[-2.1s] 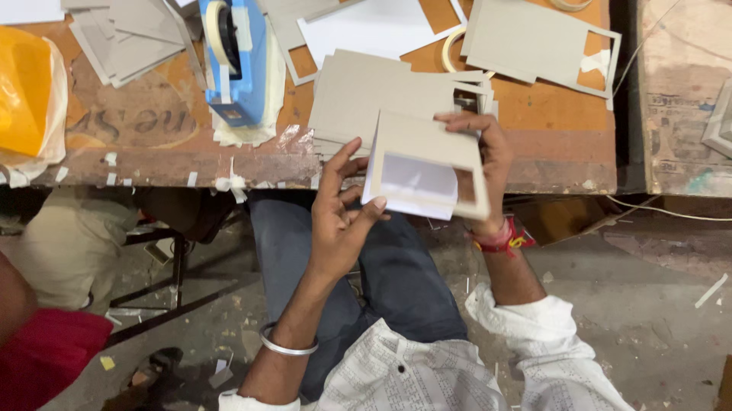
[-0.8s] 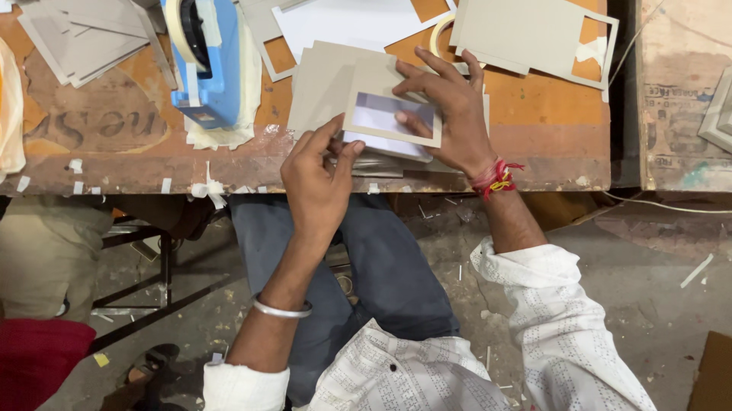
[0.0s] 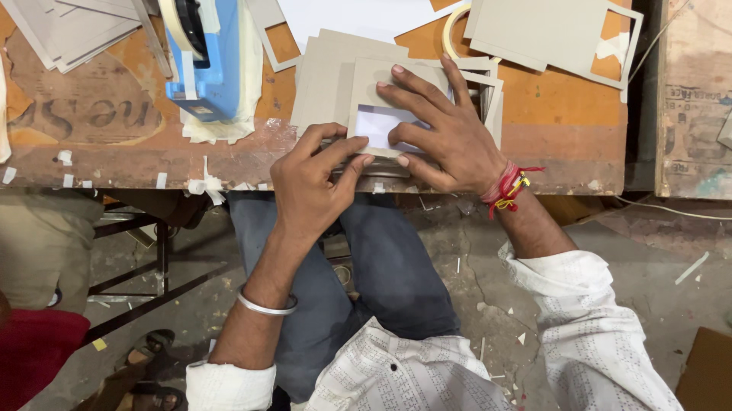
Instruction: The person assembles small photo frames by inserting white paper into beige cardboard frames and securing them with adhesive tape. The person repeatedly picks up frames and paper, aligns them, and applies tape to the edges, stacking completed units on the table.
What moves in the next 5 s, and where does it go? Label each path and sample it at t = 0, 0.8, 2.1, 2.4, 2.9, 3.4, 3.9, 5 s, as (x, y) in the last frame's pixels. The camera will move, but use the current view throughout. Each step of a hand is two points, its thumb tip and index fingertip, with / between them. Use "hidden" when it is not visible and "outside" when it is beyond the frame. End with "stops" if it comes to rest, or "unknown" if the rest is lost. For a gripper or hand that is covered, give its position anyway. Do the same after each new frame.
beige cardboard window frame: (398, 111) (392, 109) (392, 107) (390, 110) (391, 113) (390, 117) (402, 236) (373, 122)
strip of masking tape: hidden hidden (187, 83) (276, 177) (350, 171) (350, 169) (388, 264) (319, 109)
strip of masking tape: hidden hidden (131, 83) (230, 151) (312, 135) (314, 146) (295, 244) hidden
left hand: (368, 157)/(364, 139) (360, 161)/(352, 132) (195, 102)/(125, 78) (275, 173)/(217, 145) (348, 151)/(309, 133) (349, 158)/(312, 140) (351, 240)/(277, 230) (348, 170)/(309, 109)
right hand: (391, 154)/(395, 143) (391, 155)/(394, 153) (394, 157)/(401, 157) (398, 157)/(402, 157) (399, 162)/(406, 160) (393, 171)/(406, 162) (422, 280)/(428, 264) (388, 176)/(389, 77)

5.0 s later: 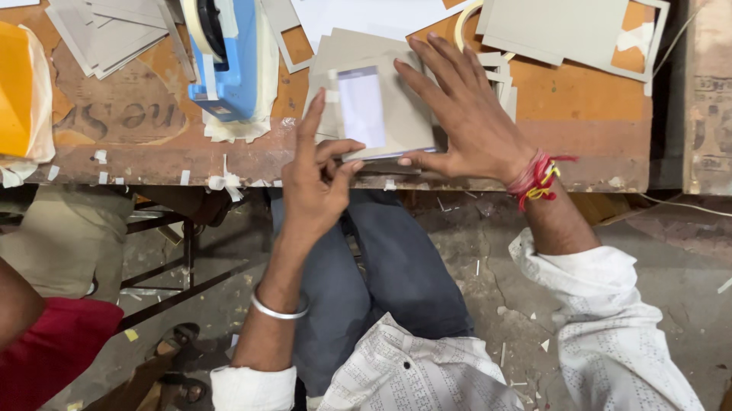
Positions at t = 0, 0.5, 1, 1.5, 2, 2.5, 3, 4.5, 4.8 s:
beige cardboard window frame: (383, 108) (374, 107) (373, 109) (376, 110) (379, 113) (377, 115) (379, 117) (391, 121) (376, 123)
strip of masking tape: hidden hidden hidden hidden hidden (384, 163) (384, 163) (347, 129) hidden
left hand: (360, 157)/(322, 97) (347, 159)/(316, 90) (345, 157)/(323, 104) (350, 156)/(338, 136) (354, 160)/(332, 130) (385, 172)/(387, 180) (385, 168)/(384, 181) (342, 162)/(319, 137) (373, 185)/(347, 151)
right hand: (399, 162)/(399, 64) (403, 159)/(395, 72) (402, 159)/(393, 95) (393, 161)/(401, 105) (389, 164)/(396, 112) (396, 165)/(401, 116) (405, 164)/(403, 117) (417, 197)/(456, 150) (385, 217)/(402, 176)

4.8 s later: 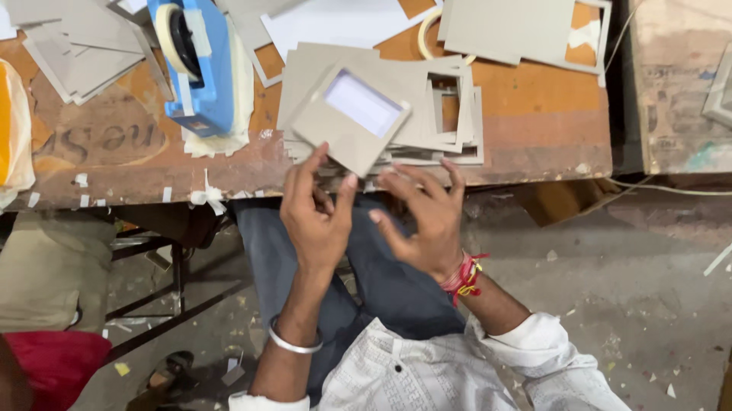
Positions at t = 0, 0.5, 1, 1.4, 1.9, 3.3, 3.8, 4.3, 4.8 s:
beige cardboard window frame: (351, 118) (360, 108) (358, 103) (355, 106) (354, 104) (348, 110) (350, 115) (347, 119) (363, 150)
strip of masking tape: hidden hidden hidden hidden hidden (345, 68) (345, 75) (346, 76) (378, 105)
strip of masking tape: hidden hidden hidden hidden hidden (298, 176) (330, 161) (324, 157) hidden
strip of masking tape: hidden hidden hidden hidden hidden (260, 153) (264, 110) (280, 152) (280, 158)
left hand: (353, 178)/(325, 147) (336, 158)/(320, 127) (326, 149)/(318, 133) (323, 151)/(314, 138) (180, 100)/(157, 94) (296, 181)/(245, 152) (330, 159)/(263, 122) (329, 168)/(268, 149) (334, 188)/(270, 166)
right hand: (366, 208)/(378, 165) (347, 167)/(337, 94) (361, 156)/(350, 108) (365, 160)/(353, 118) (364, 158)/(352, 120) (363, 161)/(349, 125) (368, 164)/(350, 130) (365, 175)/(352, 133) (369, 211)/(369, 172)

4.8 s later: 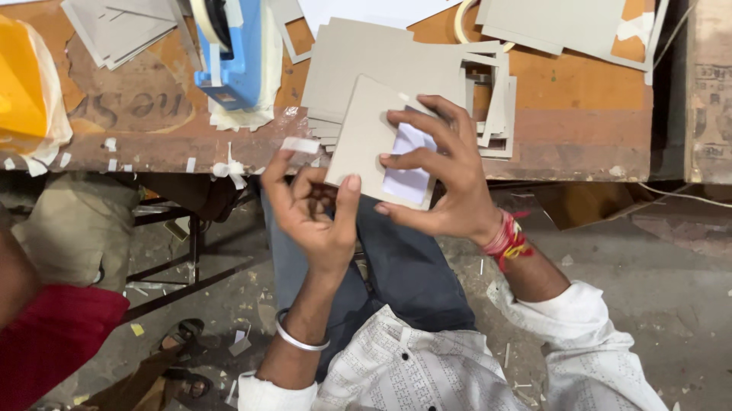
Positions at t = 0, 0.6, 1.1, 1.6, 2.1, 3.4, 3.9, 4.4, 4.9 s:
beige cardboard window frame: (384, 143) (389, 128) (368, 192) (361, 225) (372, 243) hidden hidden hidden hidden
beige cardboard window frame: (400, 71) (400, 71) (400, 71) (400, 71) (400, 71) (400, 71) (400, 71) (400, 71) (428, 96)
strip of masking tape: (301, 145) (307, 141) (275, 146) (324, 173) (303, 171) (301, 139) (303, 146) (280, 147) (267, 144)
left hand: (352, 179)/(290, 152) (359, 181)/(300, 142) (318, 166)/(267, 143) (343, 192)/(316, 171) (326, 192)/(292, 173) (289, 140)/(295, 130) (291, 148)/(298, 137) (295, 146)/(270, 140) (297, 152)/(263, 144)
right hand: (386, 205)/(390, 165) (389, 172)/(411, 137) (409, 170)/(409, 145) (375, 216)/(377, 199) (376, 256)/(378, 222) unknown

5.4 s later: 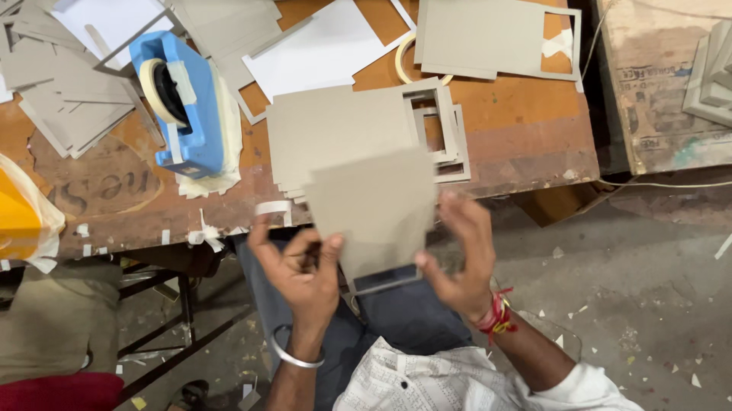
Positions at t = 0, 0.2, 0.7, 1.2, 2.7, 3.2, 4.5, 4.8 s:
beige cardboard window frame: (372, 217) (387, 230) (371, 272) (380, 244) (379, 152) (369, 112) (374, 103) (375, 101)
strip of masking tape: (272, 208) (281, 206) (310, 189) (302, 191) (297, 214) (311, 163) (295, 150) (345, 205)
left hand: (333, 235)/(271, 212) (340, 239)/(283, 206) (341, 237)/(310, 191) (342, 243)/(299, 191) (343, 226)/(279, 207) (355, 206)/(302, 169) (356, 191)/(293, 153) (345, 207)/(333, 193)
right hand: (414, 257)/(433, 217) (437, 208)/(449, 173) (415, 230)/(414, 236) (440, 220)/(403, 208) (362, 201)/(333, 150) (345, 206)/(358, 172) (348, 189)/(367, 170) (345, 193)/(368, 173)

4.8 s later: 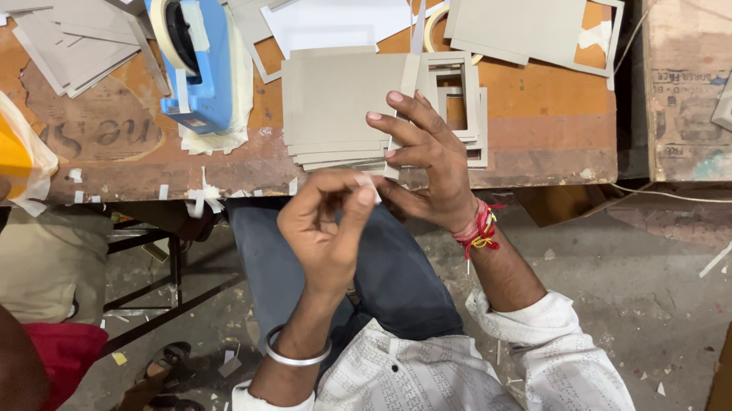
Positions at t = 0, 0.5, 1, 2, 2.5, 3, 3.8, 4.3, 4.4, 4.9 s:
beige cardboard window frame: (409, 78) (409, 80) (409, 79) (411, 78) (409, 88) (407, 99) (436, 117) (403, 108) (403, 98) (397, 90)
strip of masking tape: (368, 188) (390, 191) (391, 178) (393, 175) (391, 184) (390, 192) hidden hidden hidden hidden
left hand: (368, 190)/(357, 173) (389, 188)/(352, 127) (389, 181)/(347, 122) (395, 185)/(350, 135) (394, 167)/(360, 120) (391, 201)/(346, 145) (376, 204)/(344, 167) (399, 206)/(372, 166) (399, 202)/(378, 163) (389, 169)/(383, 153)
right hand: (367, 174)/(396, 156) (372, 178)/(395, 161) (373, 176)/(394, 160) (367, 184)/(392, 142) (375, 179)/(403, 127) (367, 194)/(388, 145) (421, 216)/(453, 218) (385, 205)/(388, 191) (383, 194)/(388, 180) (392, 175)/(396, 162)

